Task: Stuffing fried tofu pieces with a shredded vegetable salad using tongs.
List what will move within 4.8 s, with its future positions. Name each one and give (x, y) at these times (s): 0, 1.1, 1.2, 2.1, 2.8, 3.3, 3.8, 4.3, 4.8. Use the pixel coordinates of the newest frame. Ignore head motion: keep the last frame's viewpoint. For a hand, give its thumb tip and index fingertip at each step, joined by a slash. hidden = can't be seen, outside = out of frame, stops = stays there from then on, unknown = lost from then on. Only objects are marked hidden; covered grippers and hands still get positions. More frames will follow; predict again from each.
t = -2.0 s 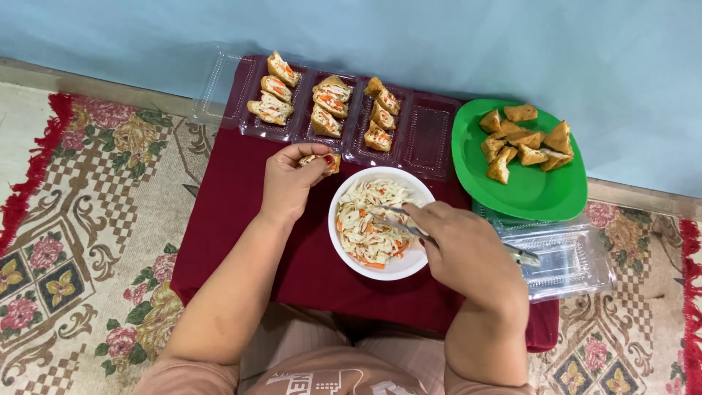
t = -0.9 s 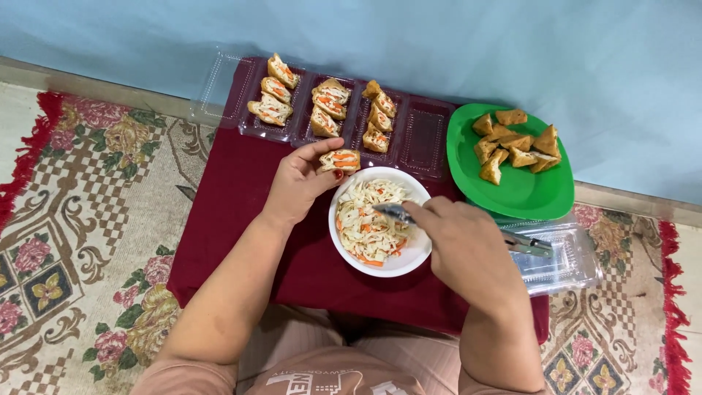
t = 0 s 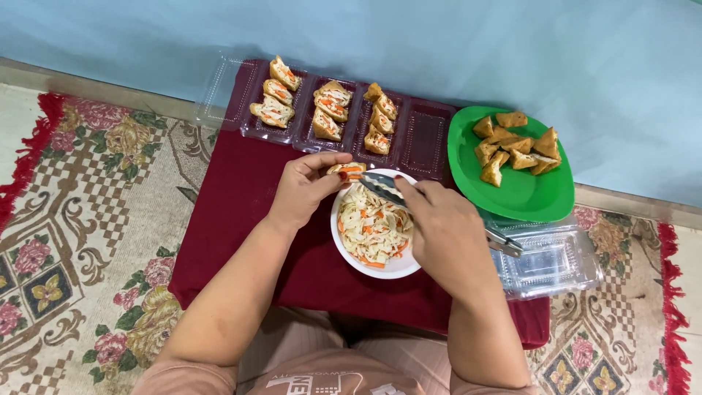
metal tongs: (441, 214) (399, 220) (403, 216) (427, 195) (419, 200) (427, 195) (437, 194) (424, 220) (403, 228)
fried tofu piece with salad filling: (348, 171) (331, 161) (330, 161) (335, 173) (335, 169) (339, 171) (334, 168) (329, 158) (334, 162)
left hand: (345, 178)/(346, 159) (330, 164)/(326, 149) (331, 165)/(325, 150) (338, 178)/(337, 160) (340, 176)/(336, 157) (342, 178)/(342, 159) (338, 173)/(336, 155) (334, 164)/(326, 147) (336, 168)/(330, 152)
right hand: (421, 208)/(394, 181) (379, 233)/(371, 195) (384, 224)/(381, 189) (410, 188)/(391, 179) (396, 204)/(389, 175) (405, 186)/(384, 181) (416, 189)/(400, 185) (405, 234)/(384, 207) (374, 243)/(366, 206)

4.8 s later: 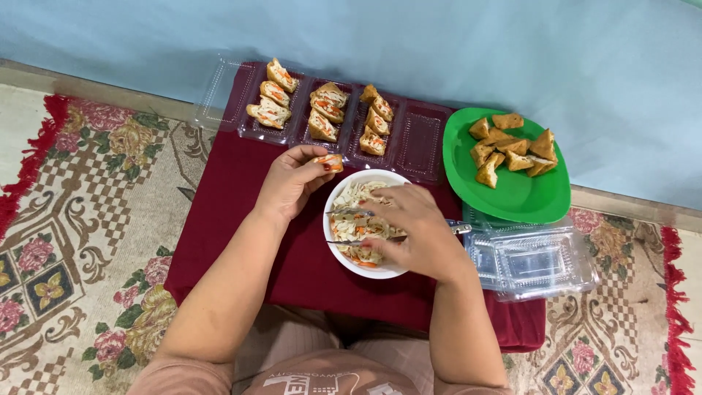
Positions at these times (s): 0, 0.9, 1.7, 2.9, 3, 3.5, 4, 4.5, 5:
fried tofu piece with salad filling: (328, 162) (374, 145) (364, 145) (368, 157) (370, 157) (365, 160) (367, 153) (352, 148) (350, 144)
left hand: (330, 169)/(325, 153) (357, 123)/(376, 125) (348, 145)/(358, 128) (357, 152)/(364, 141) (356, 152)/(364, 141) (357, 153)/(367, 143) (352, 148)/(363, 138) (349, 147)/(345, 135) (347, 139)/(349, 132)
right hand: (366, 243)/(358, 206) (402, 153)/(399, 134) (381, 134)/(379, 135) (384, 156)/(378, 153) (389, 157)/(382, 150) (376, 159)/(373, 156) (411, 153)/(379, 144) (388, 221)/(377, 201) (385, 216)/(376, 197)

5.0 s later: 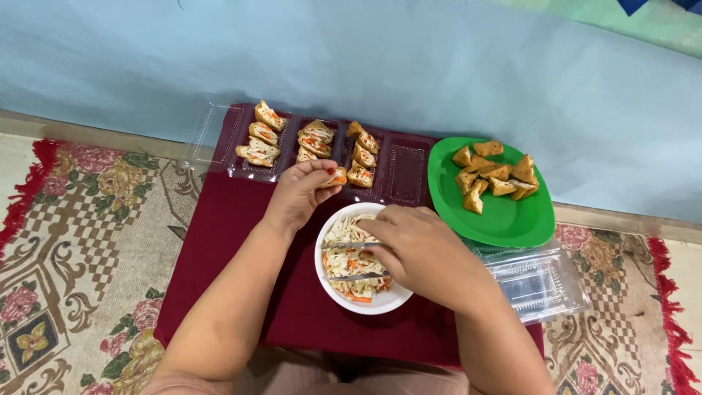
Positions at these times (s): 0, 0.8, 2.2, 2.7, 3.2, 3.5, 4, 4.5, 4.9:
fried tofu piece with salad filling: (335, 177) (341, 181) (342, 145) (408, 143) (408, 146) (415, 142) stops
left hand: (331, 173)/(333, 165) (350, 187)/(348, 173) (348, 159)/(347, 135) (400, 150)/(407, 144) (399, 151)/(409, 144) (404, 151)/(412, 138) (298, 198)/(298, 186) (303, 177)/(302, 177) (264, 181)/(261, 177)
right hand: (369, 250)/(360, 231) (369, 217)/(356, 194) (367, 288)/(349, 229) (369, 285)/(353, 237) (370, 282)/(353, 235) (368, 283)/(354, 234) (396, 207)/(399, 219) (383, 195)/(385, 209) (390, 203)/(383, 206)

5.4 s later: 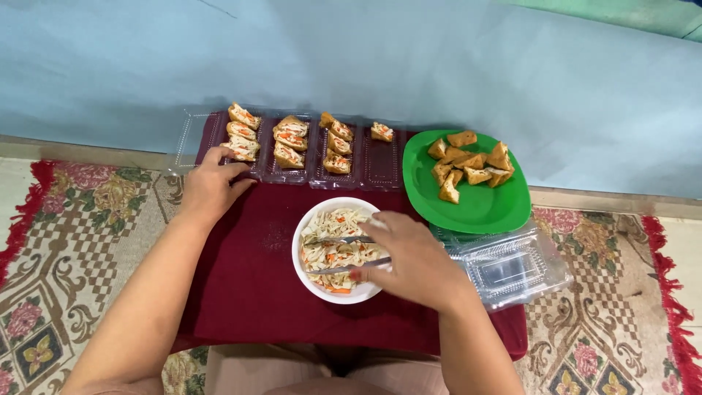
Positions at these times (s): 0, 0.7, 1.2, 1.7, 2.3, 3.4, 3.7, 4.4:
metal tongs: (371, 250) (376, 248) (394, 263) (392, 249) (413, 238) (386, 218) (386, 209) (384, 209)
fried tofu piece: (450, 187) (450, 187) (450, 187) (450, 187) (450, 187) (322, 169) (313, 172) (326, 171)
left hand: (249, 183)/(245, 171) (271, 186)/(263, 168) (326, 220)/(342, 201) (308, 210)/(313, 205) (332, 226)/(338, 226) (316, 190)/(321, 164) (303, 185)/(307, 157) (312, 183)/(319, 158)
right hand: (356, 270)/(361, 229) (375, 307)/(354, 259) (385, 291)/(379, 278) (386, 265)/(366, 245) (403, 249)/(400, 211) (380, 234)/(374, 194) (371, 211)/(365, 184) (371, 209)/(363, 190)

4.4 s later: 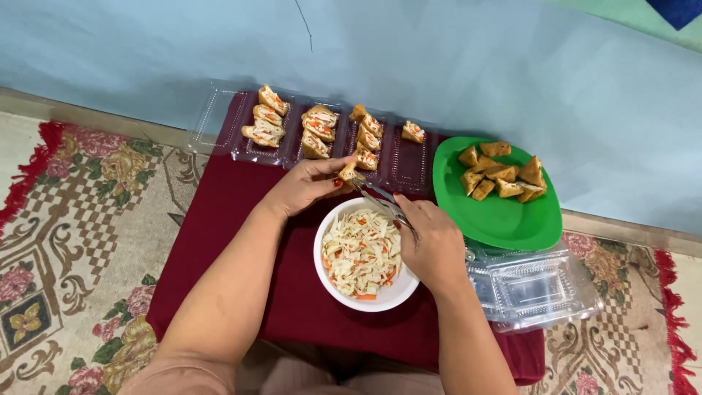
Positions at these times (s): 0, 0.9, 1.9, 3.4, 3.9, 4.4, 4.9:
fried tofu piece: (349, 171) (363, 173) (363, 176) (364, 170) (361, 165) (363, 173) (349, 163)
left hand: (338, 183)/(347, 158) (356, 191)/(364, 164) (363, 191)/(365, 164) (358, 188)/(369, 170) (361, 181)/(364, 161) (357, 186)/(362, 165) (342, 168)/(348, 144)

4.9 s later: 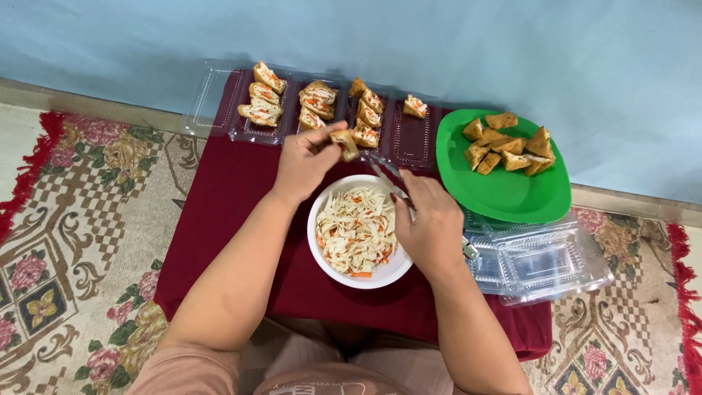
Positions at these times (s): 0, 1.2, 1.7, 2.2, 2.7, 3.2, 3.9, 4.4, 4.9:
metal tongs: (418, 205) (422, 207) (432, 214) (454, 214) (439, 220) (482, 219) (483, 211) (478, 208) (457, 208)
fried tofu piece: (344, 143) (317, 137) (322, 136) (326, 143) (327, 145) (338, 133) (363, 163) (361, 159) (358, 156)
left hand: (338, 149)/(343, 123) (317, 139)/(326, 125) (322, 142)/(325, 121) (331, 150)/(335, 129) (334, 155)/(338, 132) (339, 157)/(355, 118) (359, 188)/(370, 155) (359, 182)/(368, 152) (357, 180)/(364, 163)
right hand: (398, 194)/(400, 171) (396, 196)/(400, 171) (406, 212)/(403, 178) (420, 232)/(407, 206) (412, 228)/(401, 224) (441, 222)/(427, 201) (452, 205)/(440, 160) (451, 200)/(440, 154) (415, 207)/(409, 161)

